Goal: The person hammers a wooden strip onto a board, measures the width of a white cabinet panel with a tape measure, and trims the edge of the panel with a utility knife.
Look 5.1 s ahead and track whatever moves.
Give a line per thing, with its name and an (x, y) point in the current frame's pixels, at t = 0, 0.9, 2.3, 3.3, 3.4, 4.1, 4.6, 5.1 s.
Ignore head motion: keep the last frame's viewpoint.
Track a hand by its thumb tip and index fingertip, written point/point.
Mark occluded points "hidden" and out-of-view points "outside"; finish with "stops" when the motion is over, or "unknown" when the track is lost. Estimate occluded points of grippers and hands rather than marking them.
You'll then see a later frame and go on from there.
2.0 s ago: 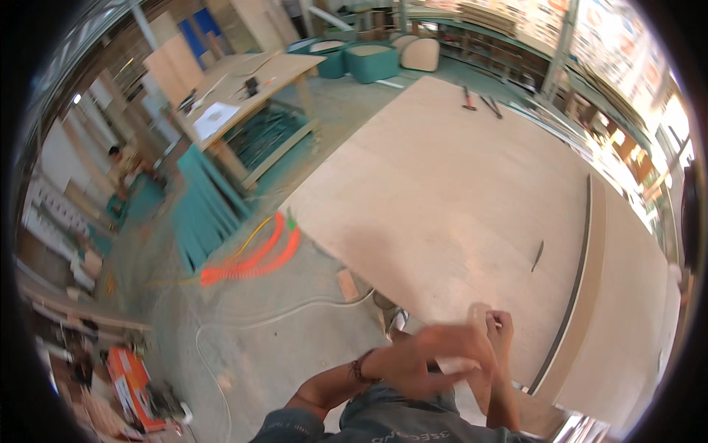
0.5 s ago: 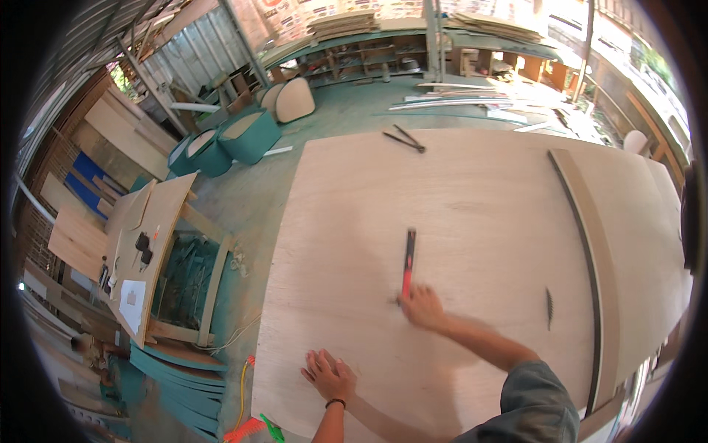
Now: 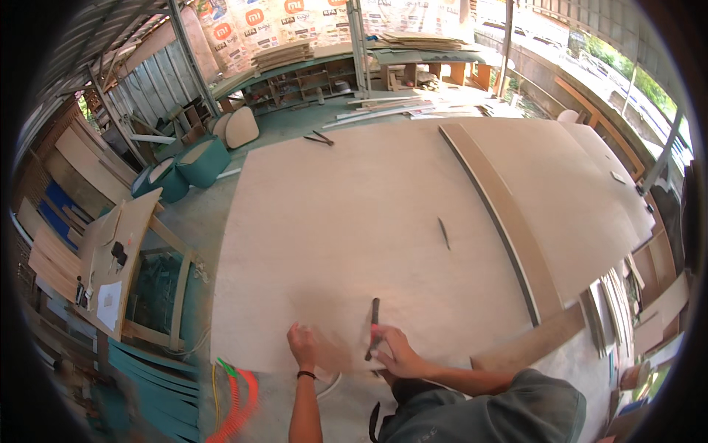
red and black hammer: (374, 330) (654, 284) (575, 198) (501, 159) (500, 158) (559, 204) (564, 211) (564, 211)
long wooden board with edge strips: (511, 216) (511, 216) (511, 216) (511, 216) (511, 216) (510, 219) (473, 240) (512, 250)
left hand: (308, 330)/(296, 323) (477, 365)/(472, 360) (549, 304)/(540, 294) (550, 301)/(542, 291) (553, 300)/(545, 290) (583, 287)/(575, 303) (521, 349)/(504, 352) (533, 353)/(524, 353)
right hand: (373, 351)/(377, 339) (583, 311)/(577, 312) (537, 227)/(532, 225) (487, 173)/(483, 167) (488, 173)/(484, 166) (554, 216)/(553, 207) (514, 277)/(514, 269) (549, 282)/(551, 275)

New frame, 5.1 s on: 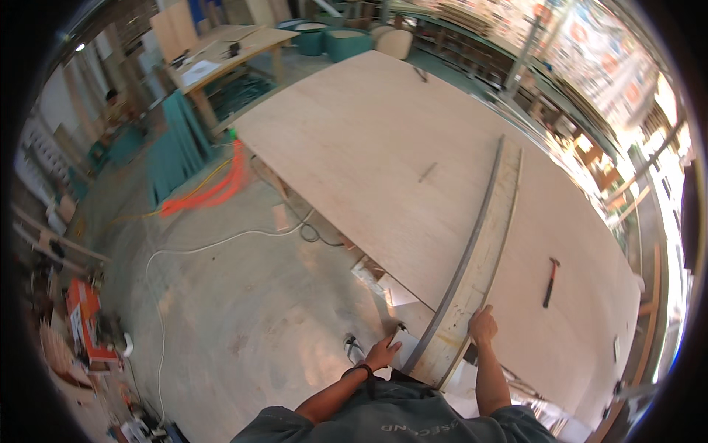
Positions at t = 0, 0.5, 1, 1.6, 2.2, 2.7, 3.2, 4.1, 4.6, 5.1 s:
long wooden board with edge strips: (482, 260) (516, 277) (514, 266) hidden hidden hidden hidden hidden hidden hidden
left hand: (400, 341)/(398, 336) (434, 332)/(429, 324) (437, 327)/(426, 325) (345, 422)/(346, 420) outside outside outside unknown
right hand: (479, 310)/(487, 311) (506, 317)/(515, 316) (502, 311)/(508, 308) (364, 358)/(366, 344) (315, 426)/(316, 421) outside outside unknown

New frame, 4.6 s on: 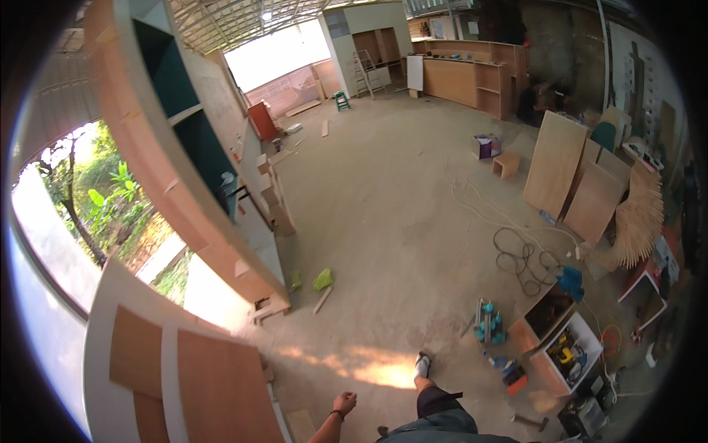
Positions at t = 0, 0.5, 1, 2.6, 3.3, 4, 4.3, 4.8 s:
left hand: (354, 397)/(352, 398) (372, 304)/(370, 311) (355, 200)/(354, 205) (368, 114)/(368, 118) (377, 94)/(377, 96) (384, 89)/(384, 92) (385, 86)/(385, 88) (387, 80)/(387, 82)
right hand: (503, 442)/outside (423, 219)/(427, 224) (442, 227)/(445, 232) (402, 112)/(403, 114) (405, 101)/(406, 102) (402, 74)/(403, 75) (403, 80)/(404, 80) (409, 83)/(409, 84)

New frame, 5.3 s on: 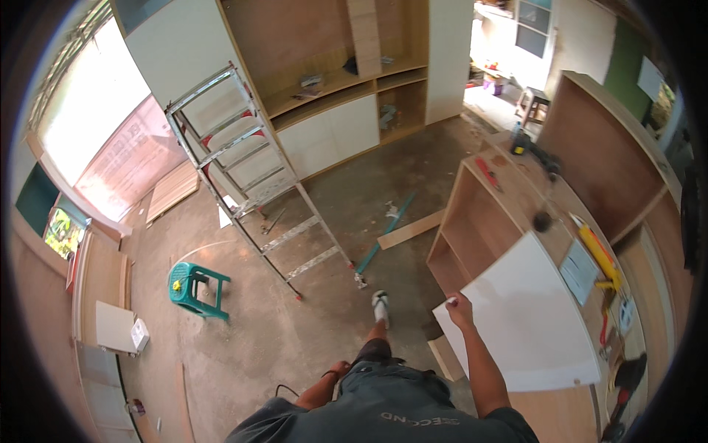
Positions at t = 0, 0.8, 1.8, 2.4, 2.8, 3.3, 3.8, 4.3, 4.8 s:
left hand: (352, 365)/(349, 365) (378, 248)/(377, 252) (362, 333)/(359, 337) (320, 360)/(320, 360) (264, 372)/(269, 377) (226, 337)/(228, 340) (188, 296)/(184, 300) (191, 293)/(185, 295) (186, 272)/(188, 279)
right hand: (445, 306)/(447, 299) (481, 322)/(479, 324) (447, 263)/(445, 263) (342, 305)/(342, 303) (251, 330)/(253, 328) (191, 271)/(195, 270) (205, 261)/(211, 261) (216, 281)/(219, 284) (222, 277)/(223, 281)

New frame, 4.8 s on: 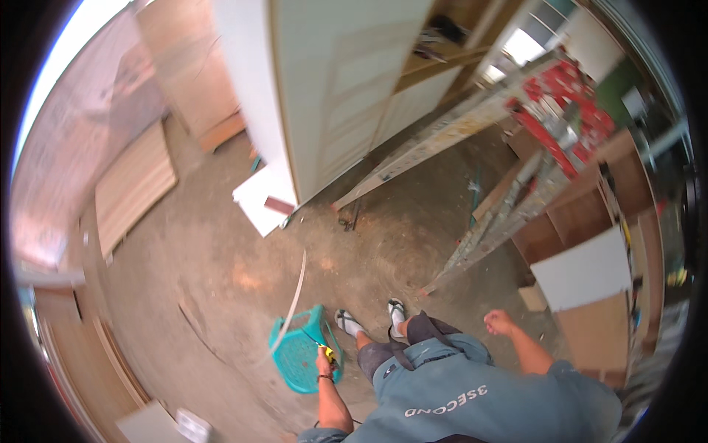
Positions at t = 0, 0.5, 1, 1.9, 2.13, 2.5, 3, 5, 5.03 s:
yellow tape measure: (329, 354) (366, 194) (408, 158) (460, 114) (490, 134) (498, 153) (464, 145) hidden hidden
aluminium stepladder with red hinges: (487, 166) (487, 166) (470, 141) (524, 160) (554, 176) (562, 190) (561, 187) hidden hidden
left hand: (322, 345)/(330, 352) (348, 188)/(358, 191) (405, 122)/(399, 119) (458, 119)/(460, 120) (485, 133)/(484, 140) (495, 151)/(491, 159) (459, 147)/(456, 154) unknown
right hand: (485, 319)/(484, 321) (504, 237)/(500, 239) (492, 203)/(486, 208) (514, 208)/(508, 212) (518, 191)/(514, 195) (519, 168)/(516, 169) (503, 153)/(502, 151) unknown

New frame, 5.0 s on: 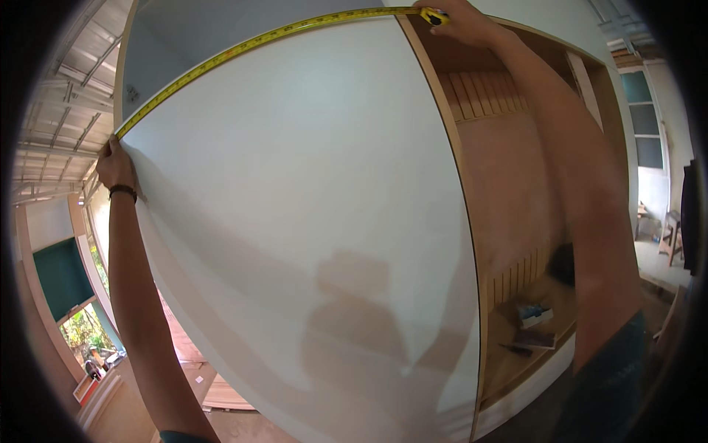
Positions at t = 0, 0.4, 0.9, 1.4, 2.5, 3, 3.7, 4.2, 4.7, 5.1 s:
yellow tape measure: (433, 17) (433, 17) (428, 16) (416, 16) (445, 18) (529, 124) hidden hidden hidden hidden
left hand: (110, 135)/(110, 141) (109, 133)/(100, 142) (122, 130)/(108, 138) (133, 134)/(120, 125) (137, 125)/(125, 116) unknown
right hand: (430, 30)/(414, 7) (433, 32)/(415, 8) (436, 31)/(423, 7) (437, 30)/(423, 7) (446, 30)/(435, 7) (521, 141)/(504, 97) unknown

